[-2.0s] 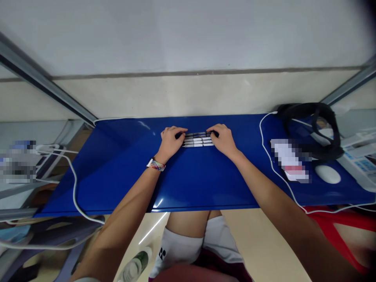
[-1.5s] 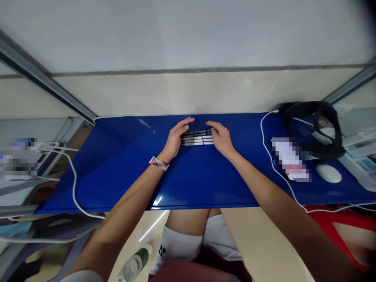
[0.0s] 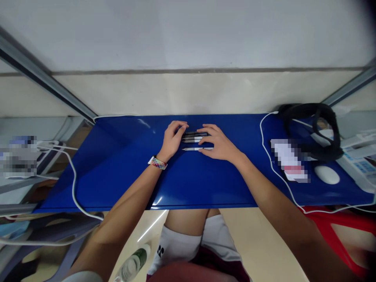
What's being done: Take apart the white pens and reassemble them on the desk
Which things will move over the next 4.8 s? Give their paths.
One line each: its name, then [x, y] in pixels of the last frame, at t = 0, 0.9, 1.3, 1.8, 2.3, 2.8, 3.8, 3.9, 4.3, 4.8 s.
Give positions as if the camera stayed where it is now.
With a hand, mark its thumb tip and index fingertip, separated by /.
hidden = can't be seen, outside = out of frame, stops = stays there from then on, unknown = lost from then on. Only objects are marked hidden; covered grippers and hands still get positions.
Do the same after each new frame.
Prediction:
white pen: [197, 149] [197, 129] [197, 127] [198, 127] [199, 128] [199, 124] stops
left hand: [185, 126]/[189, 128] [190, 125]/[184, 131] [191, 126]/[184, 127] [190, 128]/[189, 134] [188, 126]/[189, 132] [185, 126]/[183, 123] [180, 121]/[179, 120] stops
right hand: [200, 149]/[199, 148] [207, 128]/[207, 127] [207, 128]/[206, 125] [208, 127]/[207, 125] [209, 127]/[208, 125] [213, 124]/[212, 123] [217, 124]/[216, 121] stops

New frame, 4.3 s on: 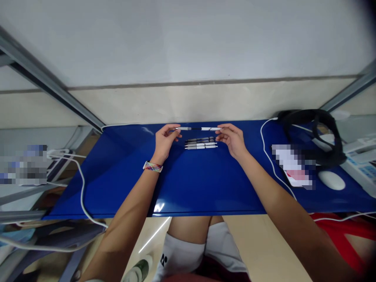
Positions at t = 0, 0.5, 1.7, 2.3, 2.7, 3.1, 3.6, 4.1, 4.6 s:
left hand: [181, 130]/[180, 126] [181, 129]/[182, 128] [179, 126]/[178, 132] [179, 126]/[178, 133] [184, 129]/[184, 133] [187, 132]/[187, 130] [187, 131]/[188, 138] [186, 130]/[184, 140] [188, 137]/[185, 130]

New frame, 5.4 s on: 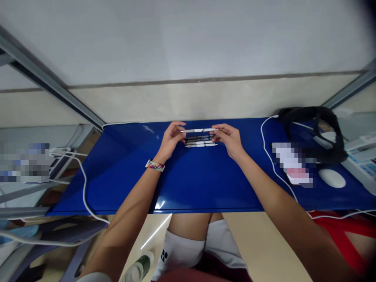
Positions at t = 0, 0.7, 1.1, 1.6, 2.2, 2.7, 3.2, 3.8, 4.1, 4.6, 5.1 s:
left hand: [187, 134]/[185, 126] [189, 132]/[187, 130] stops
right hand: [213, 130]/[213, 128] [213, 130]/[213, 128] [213, 131]/[213, 129] [213, 131]/[212, 128] [213, 130]/[213, 128] [218, 126]/[210, 124] [219, 126]/[211, 125] [219, 126]/[214, 126] [218, 126]/[213, 126] [219, 126]/[213, 125] [223, 120]/[211, 123]

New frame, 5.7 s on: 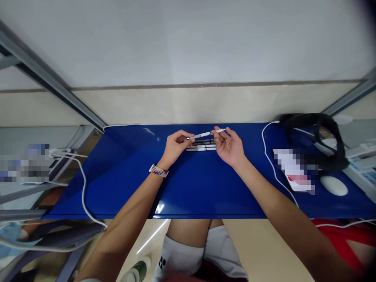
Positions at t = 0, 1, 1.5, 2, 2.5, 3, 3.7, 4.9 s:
white pen: [206, 134] [206, 134] [203, 132] [202, 132] [202, 135] [202, 138] stops
left hand: [195, 140]/[193, 137] [195, 140]/[194, 137] [193, 137]/[191, 134] [193, 137]/[191, 132] [189, 136]/[190, 135] [187, 138]/[190, 139] [186, 141]/[190, 142] [186, 132]/[193, 133]
right hand: [223, 128]/[217, 126] [222, 130]/[219, 128] [217, 131]/[216, 128] [216, 131]/[216, 128] [216, 137]/[210, 134] [218, 138]/[209, 137] [218, 139]/[210, 139] [213, 136]/[207, 133]

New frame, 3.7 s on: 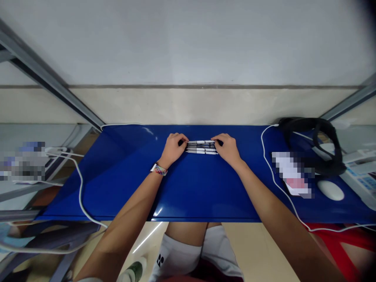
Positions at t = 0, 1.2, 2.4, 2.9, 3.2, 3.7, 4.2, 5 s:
white pen: [202, 153] [202, 153] [200, 153] [204, 143] [202, 140] [204, 140] [202, 139] [200, 138]
left hand: [185, 142]/[189, 144] [185, 134]/[192, 134] [194, 140]/[197, 143] [199, 144]/[201, 143] [196, 142]/[199, 139] [196, 142]/[198, 142] [194, 141]/[193, 137] [193, 142]/[188, 133]
right hand: [217, 141]/[209, 141] [212, 138]/[207, 135] [203, 156]/[202, 155] [206, 144]/[208, 144] [212, 137]/[213, 140] [213, 138]/[215, 137] stops

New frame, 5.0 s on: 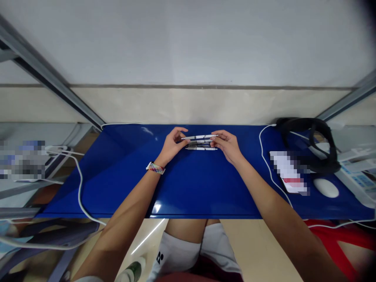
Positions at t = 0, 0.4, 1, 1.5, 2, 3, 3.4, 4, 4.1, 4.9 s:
left hand: [192, 141]/[188, 132] [182, 128]/[181, 141] [185, 134]/[183, 132] [183, 134]/[180, 130] [182, 134]/[180, 131] [182, 134]/[180, 131] [186, 136]/[184, 133] [185, 133]/[184, 136] [185, 134]/[184, 133] [186, 131]/[182, 148]
right hand: [211, 137]/[213, 135] [213, 135]/[213, 133] [217, 133]/[218, 131] [221, 132]/[221, 130] [221, 133]/[222, 130] [222, 133]/[222, 131] [217, 134]/[218, 132] [214, 135]/[214, 133] [216, 134]/[217, 132] [214, 137]/[212, 134]

